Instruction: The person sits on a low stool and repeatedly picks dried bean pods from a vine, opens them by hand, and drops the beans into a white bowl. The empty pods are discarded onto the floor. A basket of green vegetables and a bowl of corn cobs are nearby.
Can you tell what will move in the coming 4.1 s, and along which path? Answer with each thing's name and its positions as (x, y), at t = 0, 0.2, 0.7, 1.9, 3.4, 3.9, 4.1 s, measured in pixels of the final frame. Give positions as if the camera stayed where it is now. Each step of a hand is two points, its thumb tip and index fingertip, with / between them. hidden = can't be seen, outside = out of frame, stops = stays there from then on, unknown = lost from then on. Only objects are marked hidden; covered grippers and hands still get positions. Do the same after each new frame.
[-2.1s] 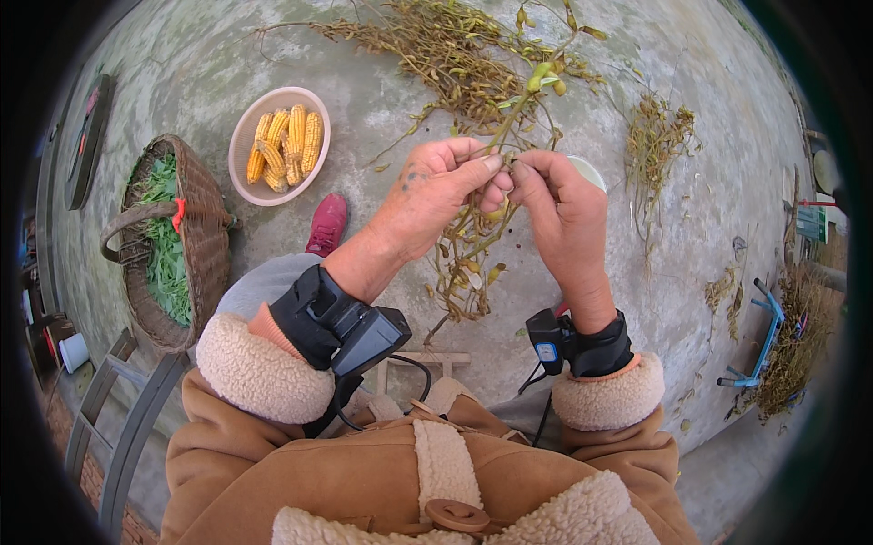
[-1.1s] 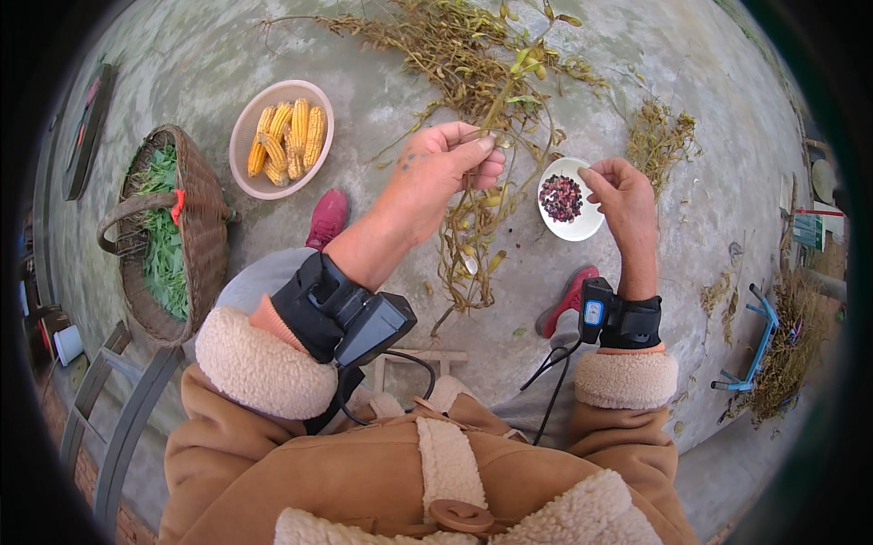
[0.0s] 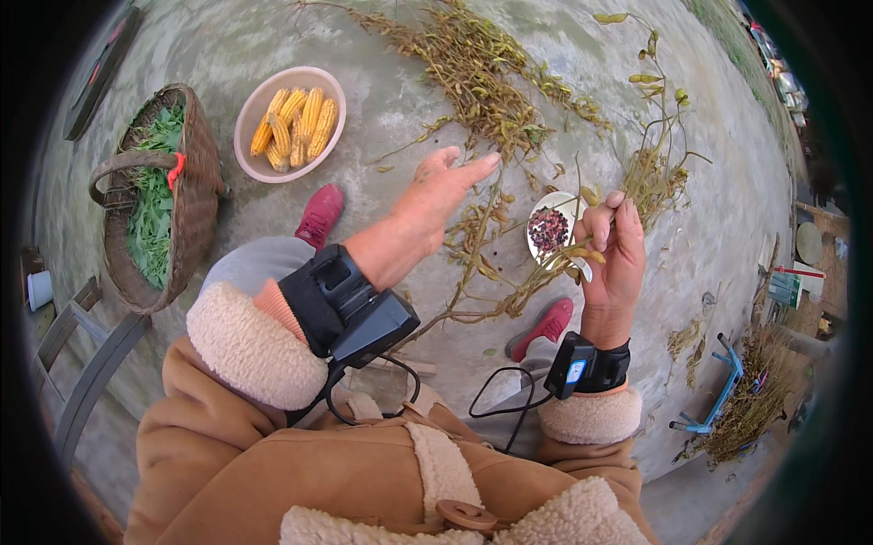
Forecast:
dried bean plant with roots: (580, 256) (581, 262) (589, 271) (571, 317) (658, 315) (679, 347) (715, 314)
dried bean branch with pods: (477, 234) (477, 238) (503, 241) (351, 166) (264, 171) (311, 182) (333, 184)
left hand: (495, 155)/(466, 158) (503, 182)/(487, 195) (524, 175)/(541, 192) (285, 101)/(310, 102) (200, 87)/(204, 84) (278, 88)/(297, 90) (310, 89)/(330, 95)
right hand: (630, 206)/(613, 201) (642, 212)/(627, 210) (656, 216)/(636, 219) (687, 310)/(687, 298) (701, 395)/(702, 398) (743, 410)/(736, 406) (749, 394)/(744, 383)

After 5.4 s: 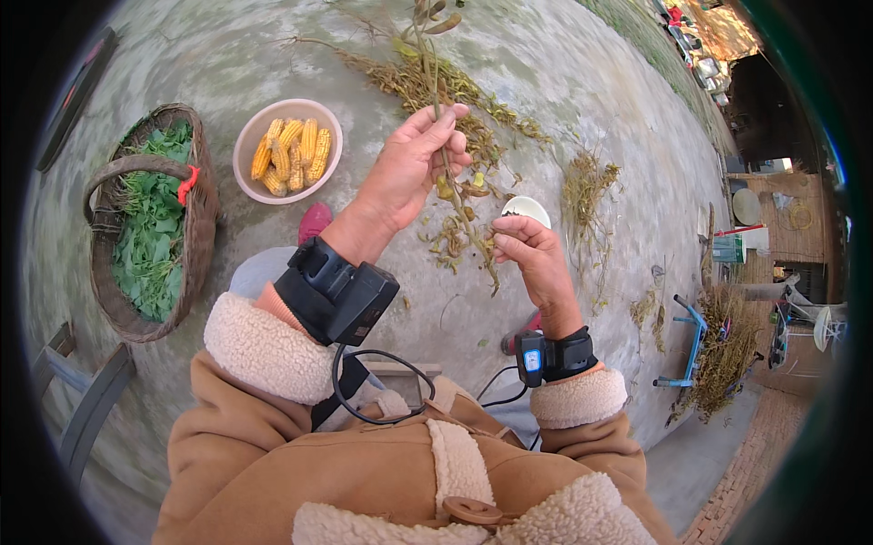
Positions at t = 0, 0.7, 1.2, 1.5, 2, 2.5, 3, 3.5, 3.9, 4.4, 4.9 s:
dried bean branch with pods: (447, 163) (483, 186) (520, 214) (513, 210) (500, 212) (517, 187) (520, 198) (512, 206) (504, 215) (499, 223) (500, 223)
left hand: (447, 115)/(463, 111) (468, 149)/(438, 140) (511, 215)/(534, 196) (521, 202)/(511, 198) (526, 196)/(528, 188) (528, 190)/(523, 177) (529, 206)/(529, 195) (518, 197)/(515, 194) stops
right hand: (500, 237)/(495, 225) (524, 202)/(521, 196) (542, 193)/(532, 188) (536, 194)/(525, 189) (545, 188)/(536, 182) (532, 194)/(527, 188) (543, 190)/(539, 183) (535, 195)/(529, 187) (531, 193)/(525, 189) stops

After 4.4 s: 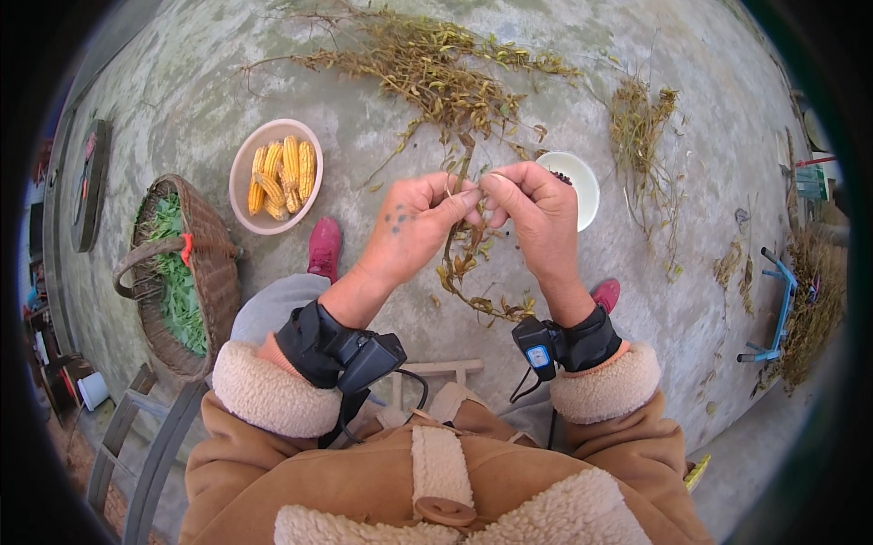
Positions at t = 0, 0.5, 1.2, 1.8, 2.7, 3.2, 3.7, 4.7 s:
right hand: (491, 183)/(487, 183) (487, 188)/(482, 180) (484, 188)/(483, 185) (489, 189)/(485, 170) (494, 180)/(490, 172) (493, 189)/(498, 189) (549, 169)/(547, 170) (506, 189)/(502, 185)

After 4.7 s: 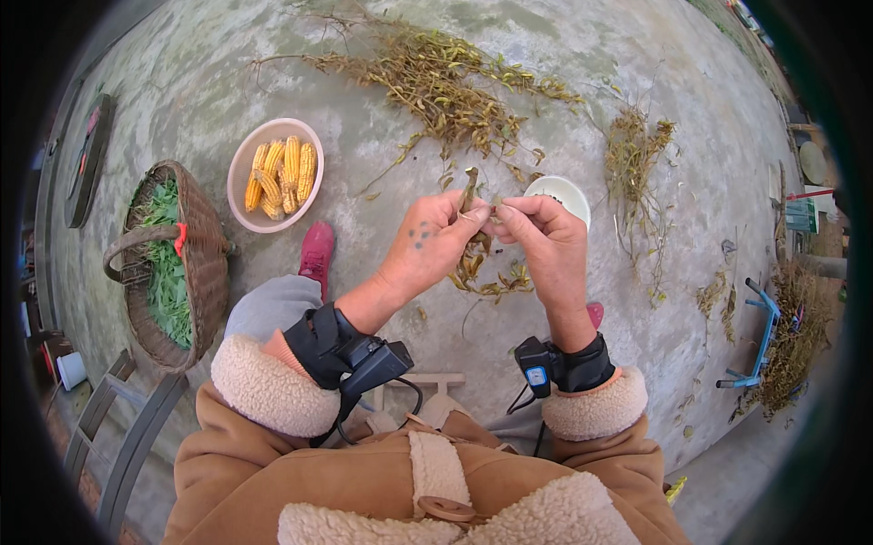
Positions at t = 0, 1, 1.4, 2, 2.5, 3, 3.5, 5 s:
dried bean branch with pods: (472, 245) (483, 244) (472, 256) (469, 250) (478, 254) (499, 227) (493, 235) (500, 219)
left hand: (484, 210)/(492, 220) (485, 228)/(487, 232) (485, 227)/(493, 227) (483, 215)/(488, 214) (482, 207)/(488, 201) (505, 238)/(506, 225) (491, 215)/(497, 222) (485, 205)/(485, 208)
right hand: (507, 212)/(503, 207) (500, 229)/(505, 223) (496, 234)/(505, 229) (563, 210)/(564, 208) (508, 228)/(504, 221) (517, 209)/(513, 204) (508, 214)/(503, 193) (489, 222)/(496, 230)

